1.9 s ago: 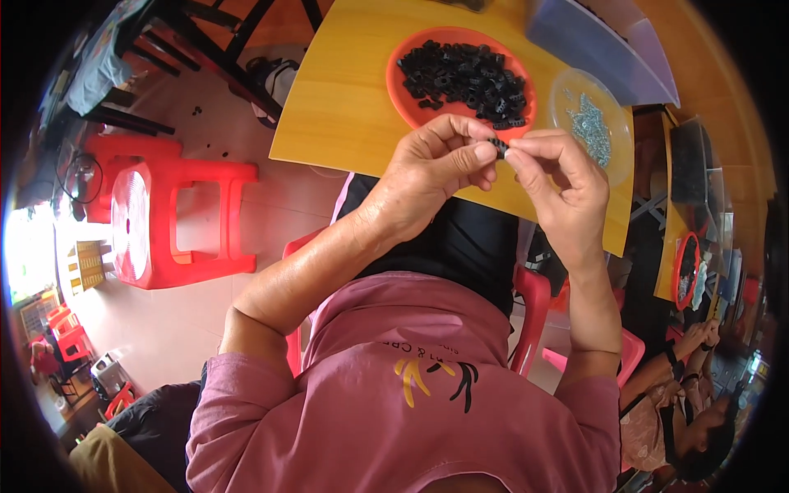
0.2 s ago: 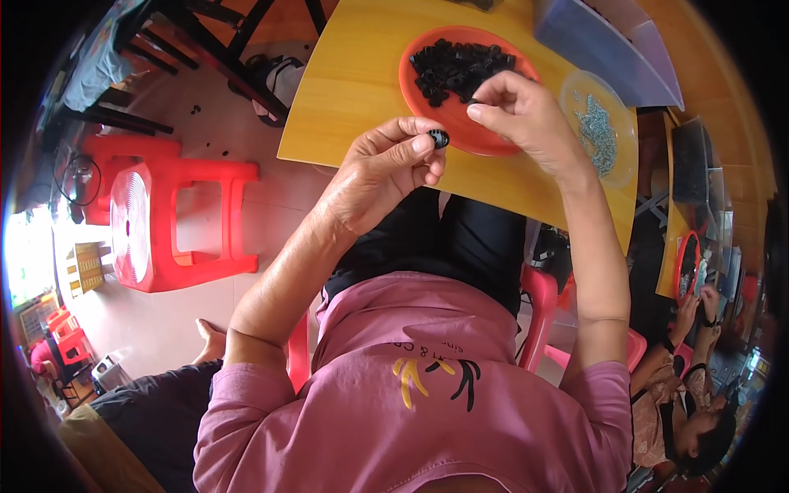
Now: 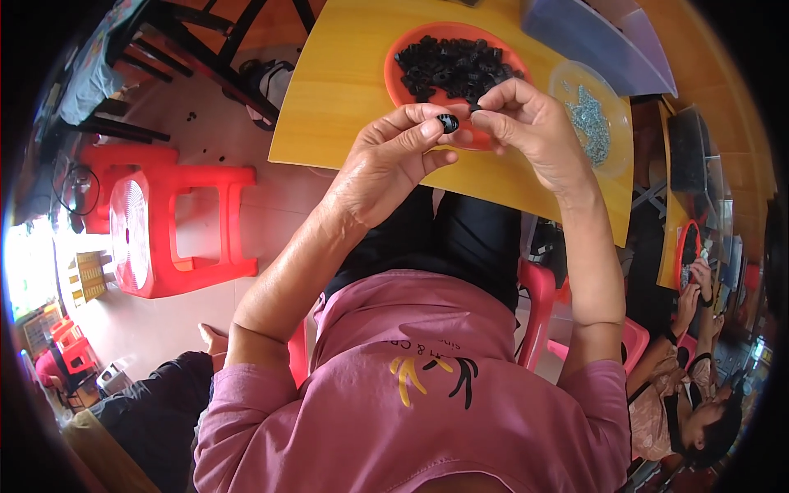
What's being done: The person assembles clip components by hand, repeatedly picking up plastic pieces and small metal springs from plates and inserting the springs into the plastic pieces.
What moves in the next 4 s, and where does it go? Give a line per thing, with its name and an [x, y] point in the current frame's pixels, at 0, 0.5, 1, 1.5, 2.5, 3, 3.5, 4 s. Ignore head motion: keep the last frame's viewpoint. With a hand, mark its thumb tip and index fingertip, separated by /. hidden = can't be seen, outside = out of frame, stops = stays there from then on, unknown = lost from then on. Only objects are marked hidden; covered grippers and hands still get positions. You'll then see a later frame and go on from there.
black plastic clip half: [448, 123] [467, 118] [474, 120] [473, 125] [476, 131] [475, 135] [470, 118] [478, 119]
black plastic clip half: [475, 108] [494, 114] [489, 116] [487, 123] [490, 132] [486, 135] [483, 117] [489, 120]
left hand: [430, 119]/[446, 112] [448, 114]/[464, 108] [457, 120]/[469, 112] [460, 127]/[467, 118] [463, 131]/[471, 122] [472, 141]/[470, 130] [467, 124]/[467, 114] [481, 126]/[484, 111]
right hand: [479, 116]/[481, 111] [503, 118]/[496, 103] [505, 114]/[489, 107] [501, 124]/[488, 116] [506, 132]/[492, 132] [490, 136]/[491, 141] [496, 118]/[489, 123] [514, 95]/[461, 116]

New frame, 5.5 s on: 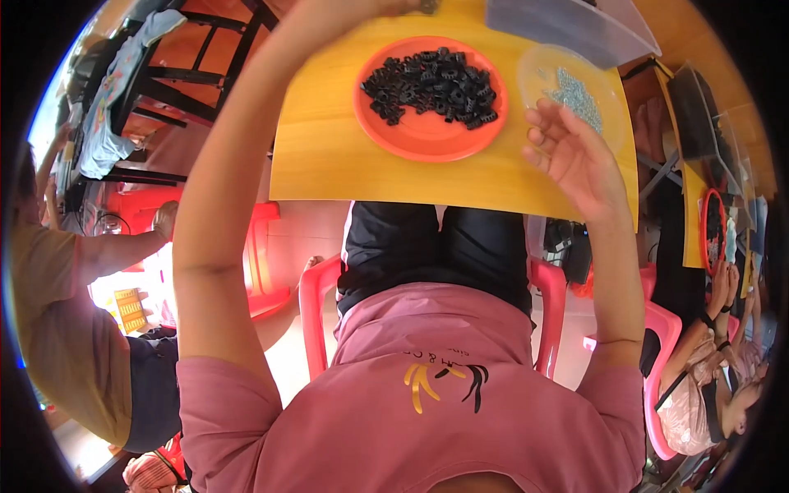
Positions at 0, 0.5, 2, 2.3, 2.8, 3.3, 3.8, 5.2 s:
black plastic clip half: hidden hidden [430, 112] [436, 105] [453, 115] [447, 193] [393, 178] [414, 146]
small metal spring: hidden hidden hidden [520, 74] [464, 118] [451, 195] [398, 178] hidden
left hand: outside [446, 122]/[447, 107] [419, 112]/[426, 101] [424, 105]/[437, 88] [428, 111]/[444, 99] [438, 189]/[447, 182] [381, 181]/[390, 169] [406, 151]/[413, 136]
right hand: [570, 109]/[538, 104] [614, 104]/[595, 97] [552, 57]/[551, 55] [532, 78]/[525, 77] [473, 119]/[466, 113] [452, 188]/[457, 170] [413, 120]/[414, 111] [439, 133]/[427, 130]

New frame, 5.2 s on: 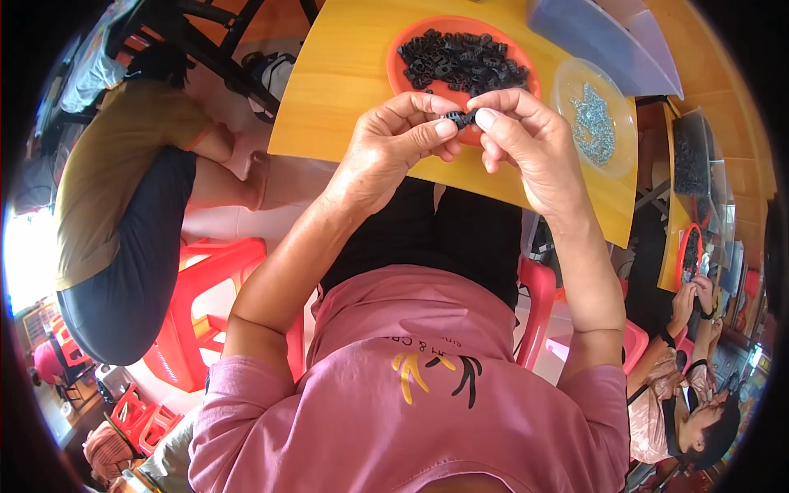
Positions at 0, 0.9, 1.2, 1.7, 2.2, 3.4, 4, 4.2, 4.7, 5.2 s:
black plastic clip half: [454, 120] [463, 123] [463, 133] [463, 112] [479, 106] hidden hidden hidden hidden hidden
black plastic clip half: [471, 117] [476, 123] [473, 133] [473, 112] [492, 105] hidden hidden hidden hidden hidden
small metal spring: hidden hidden hidden hidden hidden hidden hidden hidden [583, 102] [564, 124]
left hand: [445, 122]/[453, 110] [463, 128]/[463, 116] [458, 135]/[463, 125] [462, 115]/[463, 104] [474, 108]/[477, 101] outside [478, 26]/[483, 14] [472, 86]/[475, 79] [462, 103]/[464, 93] [469, 103]/[471, 91]
right hand: [487, 113]/[472, 107] [482, 123]/[489, 122] [479, 133]/[487, 133] [476, 112]/[484, 110] [511, 82]/[460, 105] [578, 97]/[527, 91] [574, 87]/[575, 89] [579, 86]/[581, 91] [587, 110]/[588, 103] [568, 134]/[570, 127]

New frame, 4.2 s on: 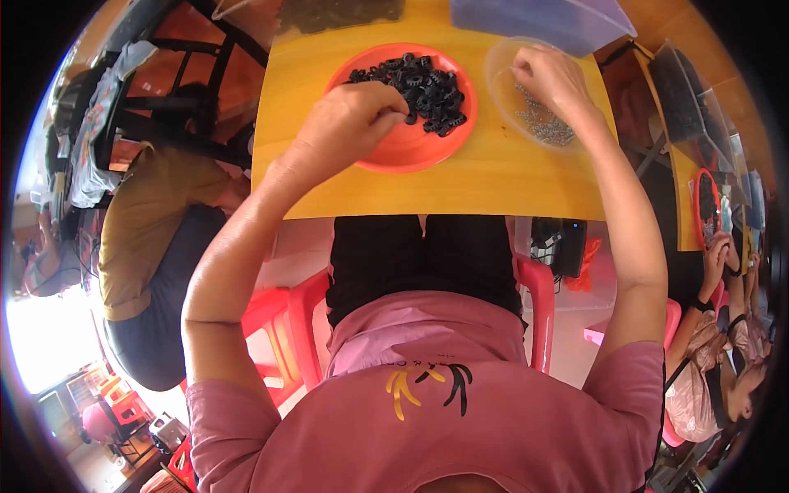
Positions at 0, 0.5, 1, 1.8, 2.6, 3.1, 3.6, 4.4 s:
black plastic clip half: hidden hidden [407, 124] [417, 135] [413, 154] [408, 188] [376, 174] [356, 156]
black plastic clip half: hidden hidden hidden hidden hidden [422, 133] [430, 132] [385, 132]
small metal spring: hidden [520, 84] [496, 118] [433, 136] [419, 170] [412, 188] [380, 173] [358, 154]
left hand: [398, 114]/[401, 105] [398, 131]/[398, 121] [407, 129]/[406, 116] [414, 145]/[421, 124] [413, 165]/[412, 150] [402, 199]/[415, 183] [374, 187]/[382, 166] [354, 168]/[364, 153]
right hand: [524, 67]/[529, 71] [525, 91]/[527, 83] [504, 127]/[505, 118] [448, 140]/[441, 132] [428, 156]/[428, 145] [444, 148]/[443, 145] [429, 121]/[425, 114] [388, 137]/[384, 128]

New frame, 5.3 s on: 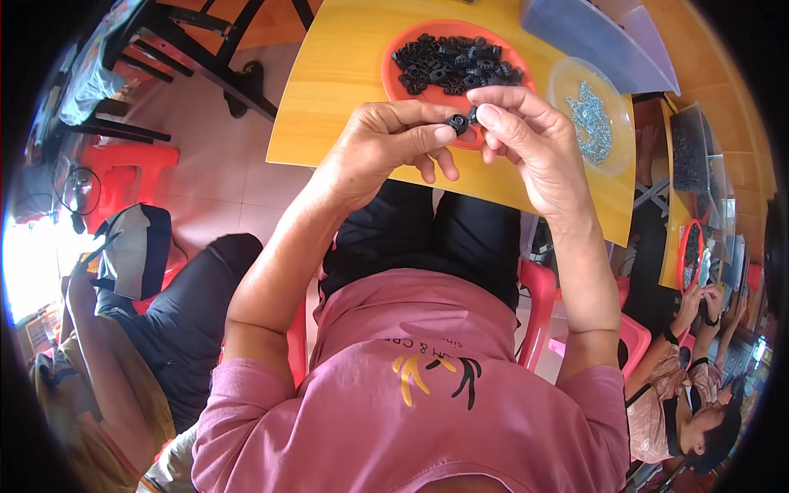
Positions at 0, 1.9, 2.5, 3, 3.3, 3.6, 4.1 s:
black plastic clip half: [456, 123] [464, 127] [479, 121] [479, 133] hidden hidden hidden
black plastic clip half: [475, 115] [476, 126] [489, 120] [486, 134] hidden hidden hidden
left hand: [447, 128]/[459, 122] [460, 130]/[465, 124] [475, 126]/[476, 113] [472, 146]/[485, 116] [488, 98]/[491, 75] outside [450, 18]/[447, 4]
right hand: [489, 111]/[473, 101] [478, 129]/[481, 131] [511, 99]/[462, 123] [506, 110]/[463, 114] [531, 102]/[475, 106] [577, 104]/[542, 94] [587, 125]/[588, 120]

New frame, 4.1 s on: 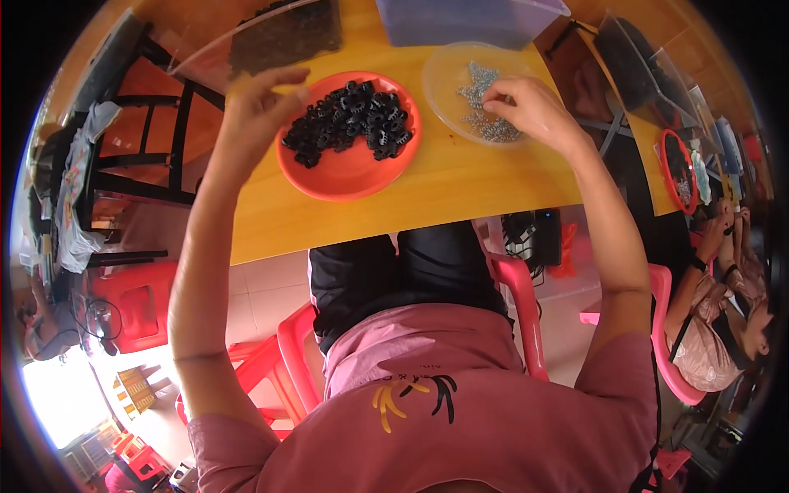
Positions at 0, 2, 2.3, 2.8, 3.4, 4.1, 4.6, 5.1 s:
left hand: [305, 89]/[304, 73] [377, 135]/[375, 124] [461, 97]/[457, 82] [466, 101]/[461, 98] [472, 96]/[468, 95] [471, 95]/[465, 96] [479, 93]/[477, 98] [479, 99]/[474, 112]
right hand: [492, 103]/[493, 97] [494, 83]/[483, 79] [490, 89]/[476, 82] [479, 101]/[471, 86] [492, 91]/[488, 74] [497, 90]/[497, 70] [494, 88]/[489, 72] [489, 98]/[479, 85]

